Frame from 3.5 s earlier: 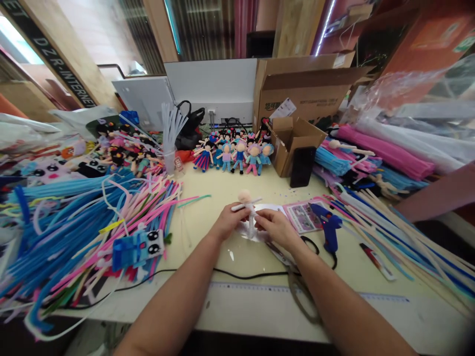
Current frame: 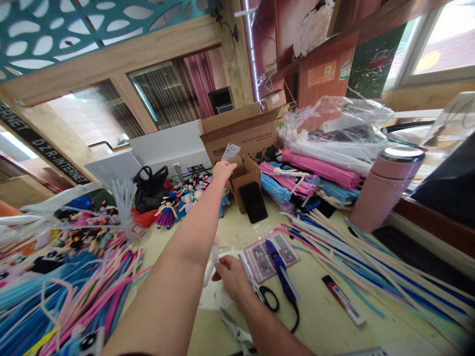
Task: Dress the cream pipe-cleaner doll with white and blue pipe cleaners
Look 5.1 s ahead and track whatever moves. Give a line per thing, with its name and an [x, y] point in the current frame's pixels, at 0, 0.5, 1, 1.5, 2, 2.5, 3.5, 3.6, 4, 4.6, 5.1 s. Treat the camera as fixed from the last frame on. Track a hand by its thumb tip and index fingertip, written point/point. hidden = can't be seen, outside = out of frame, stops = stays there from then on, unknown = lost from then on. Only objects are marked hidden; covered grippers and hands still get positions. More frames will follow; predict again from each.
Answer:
cream pipe-cleaner doll with white body: [215, 254] [215, 255] [213, 252] [199, 256] [210, 266] [213, 264] [180, 265] [180, 266] [174, 265] [192, 265] [204, 262]
large grey-handled scissors: [242, 336] [242, 336] hidden hidden hidden hidden outside outside [219, 321] [214, 317] [214, 317]
left hand: [235, 169]/[234, 171] [238, 171]/[239, 164] [202, 189]/[200, 194] [174, 226]/[169, 235] [228, 164]/[227, 170] [212, 180]/[217, 176] [179, 265]/[190, 258] [177, 265]/[190, 258] [172, 268]/[184, 259] [194, 271]/[199, 270] [205, 280]/[210, 270]
right hand: [218, 265]/[215, 268] [218, 265]/[214, 268] [214, 266]/[214, 269] [201, 271]/[205, 274] [220, 278]/[218, 282] [221, 275]/[220, 280] [235, 329]/[236, 313] [241, 334]/[236, 320] [212, 292]/[212, 285] [196, 277]/[203, 279] [203, 275]/[208, 277]

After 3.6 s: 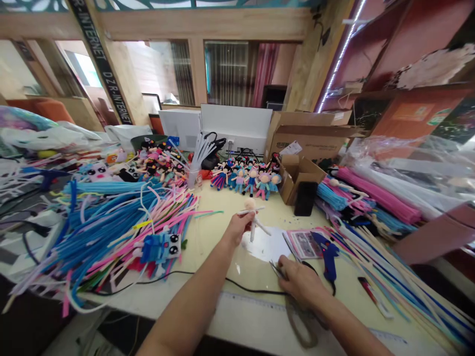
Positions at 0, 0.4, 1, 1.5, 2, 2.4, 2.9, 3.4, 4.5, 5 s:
cream pipe-cleaner doll with white body: [252, 215] [248, 212] [260, 219] [266, 221] [266, 220] [266, 220] [265, 217] [263, 216] [268, 225] [273, 229]
large grey-handled scissors: [291, 295] [272, 264] [266, 261] stops
left hand: [256, 212]/[256, 213] [252, 213]/[253, 212] [265, 222]/[263, 225] [266, 233]/[268, 229] [265, 230]/[267, 228] [270, 230]/[270, 227] [267, 226]/[266, 225] [270, 225]/[266, 224] [272, 232]/[269, 235] [275, 234]/[267, 240]
right hand: [287, 279]/[282, 270] [270, 243]/[267, 239] [267, 227]/[264, 232] [267, 229]/[266, 233] [268, 227]/[267, 232] [270, 228]/[268, 231] [269, 227]/[265, 231] [267, 229]/[266, 232] [275, 224]/[274, 214] [273, 227]/[271, 218]

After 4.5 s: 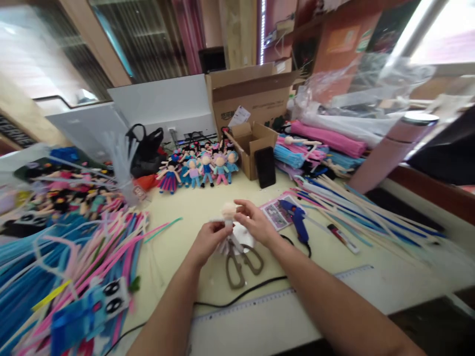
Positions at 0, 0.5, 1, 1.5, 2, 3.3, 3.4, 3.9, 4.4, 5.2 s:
left hand: [233, 228]/[234, 229] [237, 229]/[234, 236] [239, 229]/[234, 235] [240, 228]/[234, 234] [240, 228]/[234, 234] [238, 229]/[235, 235] [238, 228]/[235, 235] [238, 231]/[236, 235] [238, 230]/[239, 231] [236, 226]/[232, 218]
right hand: [234, 216]/[233, 204] [231, 222]/[229, 211] [234, 218]/[230, 210] [236, 217]/[231, 209] [236, 212]/[232, 209] [235, 216]/[233, 207] [235, 216]/[233, 205] [236, 215]/[233, 211] [243, 205]/[236, 204] [229, 221]/[227, 222]

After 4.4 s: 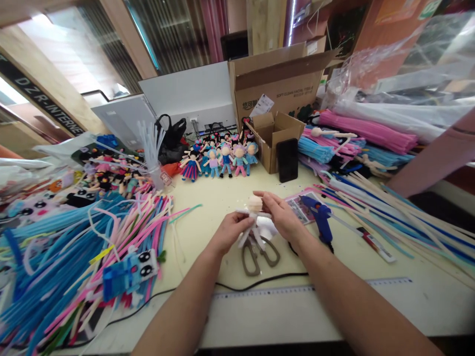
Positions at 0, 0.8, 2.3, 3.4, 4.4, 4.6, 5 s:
cream pipe-cleaner doll with white body: [253, 213] [251, 206] [239, 207] [221, 207] [222, 199] [225, 201] [227, 201]
large grey-handled scissors: [256, 249] [256, 249] [256, 249] [251, 246] [256, 232] stops
left hand: [256, 220]/[257, 222] [254, 216]/[250, 208] [247, 211]/[246, 209] [226, 203]/[224, 200] [230, 203]/[229, 199] [234, 206]/[232, 200] [236, 206]/[234, 200]
right hand: [263, 197]/[255, 195] [248, 211]/[245, 212] [246, 216]/[246, 220] [247, 233]/[244, 222] [339, 286]/[336, 308] [421, 212]/[403, 214] [396, 196]/[391, 196]

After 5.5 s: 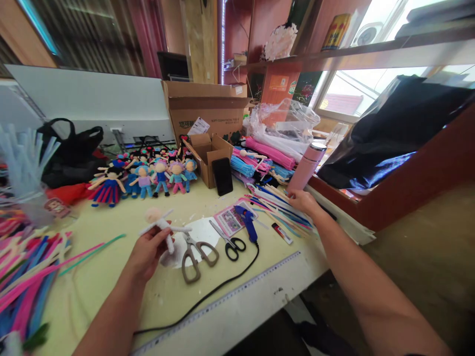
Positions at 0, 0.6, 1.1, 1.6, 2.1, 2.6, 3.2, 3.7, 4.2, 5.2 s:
cream doll with blue top: [250, 155] [250, 155] [250, 155] [250, 155] [250, 155] [250, 155] [250, 155] [250, 155] [249, 155] [273, 151]
single cream pipe cleaner: hidden [315, 223] [342, 227] [309, 198] hidden hidden hidden hidden hidden hidden
loose bunch of cream, blue and pink pipe cleaners: [286, 208] [286, 208] [286, 208] [286, 208] [289, 207] [292, 204] [278, 193] stops
right hand: [291, 201]/[287, 198] [301, 215]/[294, 213] [313, 214]/[311, 216] [307, 197]/[303, 198] [273, 216]/[277, 191] [289, 209]/[285, 196] [282, 168]/[278, 168] [278, 155]/[274, 153] [251, 155]/[251, 154] [278, 155]/[277, 152]

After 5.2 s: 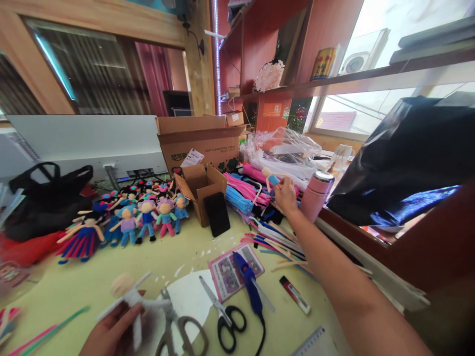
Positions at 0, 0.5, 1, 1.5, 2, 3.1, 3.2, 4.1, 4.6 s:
cream doll with blue top: [273, 180] [275, 195] [275, 195] [272, 192] [273, 195] stops
right hand: [279, 186]/[277, 182] [277, 200]/[277, 198] [274, 191]/[272, 190] [259, 193]/[256, 193] [260, 198]/[261, 199] [244, 189]/[244, 186] [242, 189]/[244, 186] [230, 205]/[233, 192] [244, 194]/[246, 192]

